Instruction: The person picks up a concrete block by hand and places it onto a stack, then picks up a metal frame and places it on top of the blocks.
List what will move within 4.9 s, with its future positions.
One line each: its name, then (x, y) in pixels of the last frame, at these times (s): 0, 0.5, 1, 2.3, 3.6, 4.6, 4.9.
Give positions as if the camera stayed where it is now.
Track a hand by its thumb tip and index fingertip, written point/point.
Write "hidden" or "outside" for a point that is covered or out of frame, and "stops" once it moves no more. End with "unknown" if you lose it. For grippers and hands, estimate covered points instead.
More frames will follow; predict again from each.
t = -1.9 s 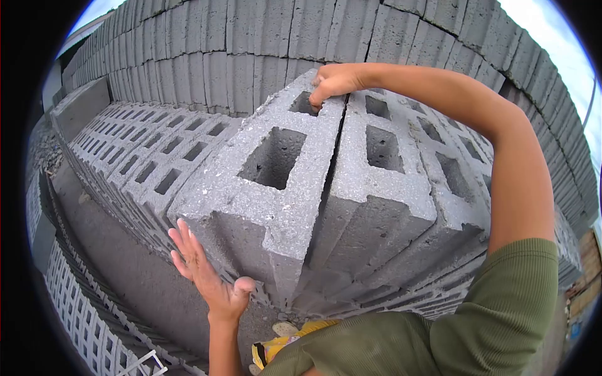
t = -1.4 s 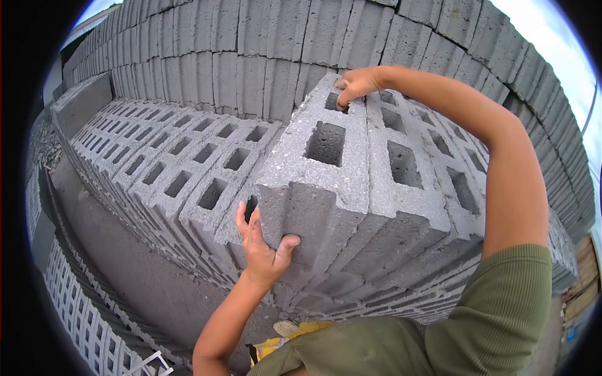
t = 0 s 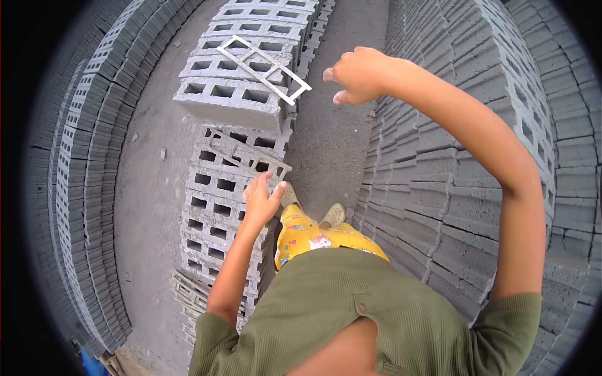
gray hollow concrete block: (229, 102) (229, 102) (229, 102) (229, 102) (225, 126) (222, 145) (220, 148)
white ladder-shaped metal frame: (263, 70) (263, 70) (263, 70) (262, 65) (332, 120) (289, 130) (280, 127)
gray ladder-shaped metal frame: (245, 156) (245, 156) (225, 157) hidden hidden hidden hidden
left hand: (283, 186)/(269, 175) (260, 172)/(255, 179) (240, 184)/(233, 193) (212, 208)/(206, 209) (234, 133)/(223, 131) (222, 166)/(220, 162) (222, 169)/(219, 164)
right hand: (341, 101)/(335, 77) (305, 170)/(309, 169) (364, 136)/(366, 139) (269, 90)/(290, 64) (337, 156)/(330, 136) (331, 151)/(331, 142) (327, 142)/(326, 134)

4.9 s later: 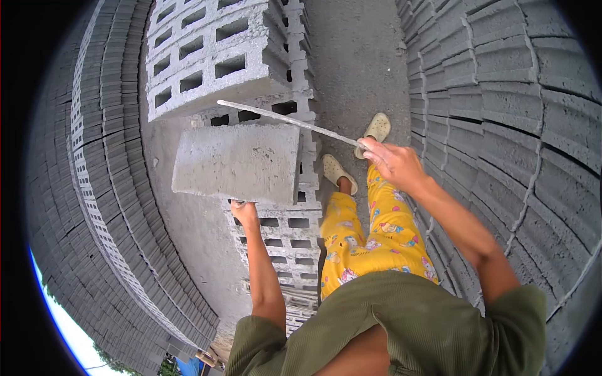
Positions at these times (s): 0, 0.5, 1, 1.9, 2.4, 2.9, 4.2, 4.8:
gray hollow concrete block: (238, 164) (240, 166) (238, 164) (239, 166) (237, 160) (230, 144) (231, 132) (236, 146)
white ladder-shaped metal frame: (296, 124) (284, 120) (297, 125) (296, 128) (281, 109) (241, 30) (247, 26) (247, 26)
left hand: (250, 195)/(244, 191) (250, 202)/(246, 196) (248, 201)/(244, 197) (250, 199)/(248, 198) (248, 192)/(243, 193) (237, 156)/(229, 158) (168, 131)/(181, 122) (175, 144)/(183, 135)
right hand: (368, 156)/(364, 141) (353, 142)/(348, 128) (349, 144)/(345, 132) (350, 159)/(357, 157) (335, 145)/(343, 142) (242, 37)/(251, 30) (206, 139)/(236, 149) (231, 152)/(248, 159)

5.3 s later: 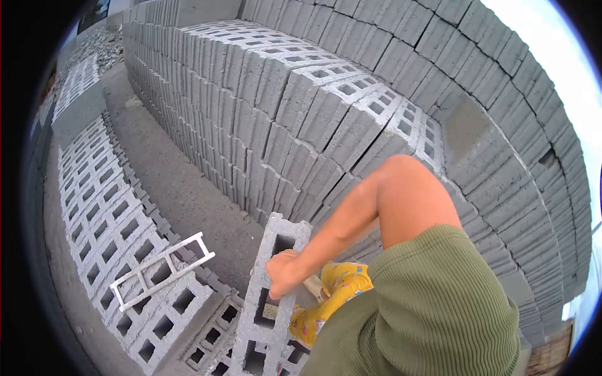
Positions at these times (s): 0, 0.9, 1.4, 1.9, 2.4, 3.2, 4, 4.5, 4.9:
gray hollow concrete block: (271, 296) (451, 143) (462, 124) (460, 127) (462, 124) (443, 133) hidden hidden hidden
white ladder-shaped metal frame: (162, 271) (162, 271) (162, 271) (162, 271) (162, 271) (162, 271) (155, 280) (166, 220) (193, 180)
left hand: (227, 326)/(231, 315) (407, 207)/(405, 199) (444, 141)/(446, 146) (452, 166)/(431, 129) (456, 143)/(443, 109) (369, 176)/(348, 157) (203, 281)/(192, 294) (202, 283)/(200, 296) (202, 283)/(200, 297)
right hand: (278, 293)/(289, 279) (490, 111)/(484, 108) (474, 103)/(473, 104) (463, 102)/(462, 101) (459, 96)/(459, 94) (396, 38)/(385, 23) (201, 264)/(176, 239) (213, 201)/(197, 186) (230, 175)/(221, 159)

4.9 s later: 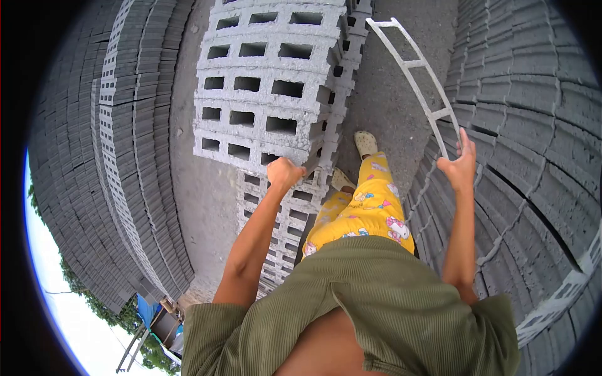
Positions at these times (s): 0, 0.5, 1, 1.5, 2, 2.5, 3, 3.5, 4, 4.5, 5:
gray hollow concrete block: (248, 153) (231, 154) (235, 149) (250, 180) (305, 230) (304, 221) (307, 240) (309, 241) (306, 242) (306, 243) (310, 249)
white ladder-shaped metal frame: (420, 86) (391, 71) (396, 78) (419, 104) (420, 167) (358, 166) (336, 185) (323, 181) (334, 181) (346, 177) (367, 178)
left hand: (302, 172)/(289, 174) (253, 180)/(242, 179) (297, 169)/(283, 169) (290, 179)/(279, 181) (338, 224)/(323, 220) (313, 235)/(301, 227) (294, 248)/(292, 234) (292, 249)/(288, 232) (290, 249)/(287, 232) (290, 248)/(287, 234) (309, 245)/(301, 234)
right hand: (441, 160)/(462, 129) (400, 147)/(419, 111) (380, 153)/(397, 126) (404, 214)/(424, 180) (388, 279)/(406, 250) (376, 261)/(379, 244) (357, 258)/(357, 258) (347, 251)/(348, 251) (352, 258)/(353, 258) (355, 263)/(356, 261) (372, 250)/(372, 248)

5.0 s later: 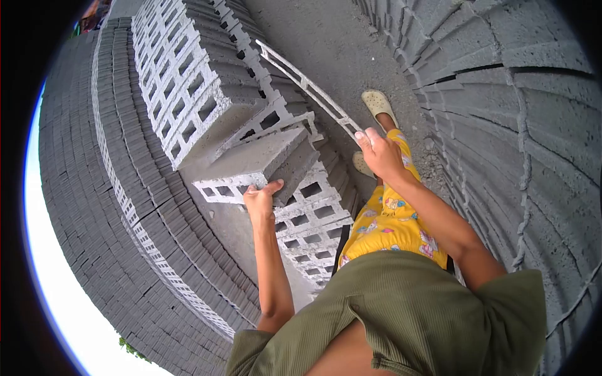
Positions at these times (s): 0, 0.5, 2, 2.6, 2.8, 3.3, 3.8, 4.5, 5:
gray hollow concrete block: (254, 169) (252, 159) (262, 157) (266, 173) (272, 173) (115, 145) hidden hidden hidden
white ladder-shaped metal frame: (310, 89) (212, 50) (188, 83) stops
left hand: (279, 181)/(270, 178) (303, 160)/(291, 167) (207, 161)/(216, 151) (215, 186)/(220, 179) (225, 204)/(230, 195) (164, 211)/(170, 184) unknown
right hand: (360, 135)/(366, 140) (230, 62)/(240, 58) (234, 172)/(266, 173) (243, 178)/(260, 178) (232, 184)/(248, 177) unknown

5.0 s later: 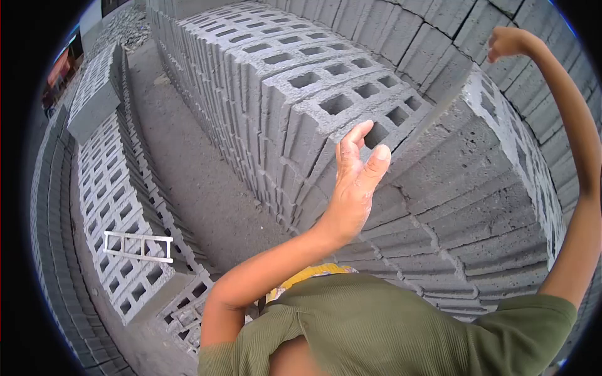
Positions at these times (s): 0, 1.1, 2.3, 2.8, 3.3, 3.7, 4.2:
pair of gray ladder-shaped metal frames: hidden (202, 314) (212, 325) (207, 325) outside outside outside
left hand: (380, 152)/(366, 127) (212, 324)/(218, 329) (217, 329)/(227, 336) (204, 331)/(210, 339) outside outside outside
right hand: (495, 62)/(499, 54) (227, 287)/(229, 280) (222, 295)/(219, 288) (212, 279)/(214, 270) (253, 244)/(258, 239) (246, 321)/(246, 313) (266, 326)/(266, 318)

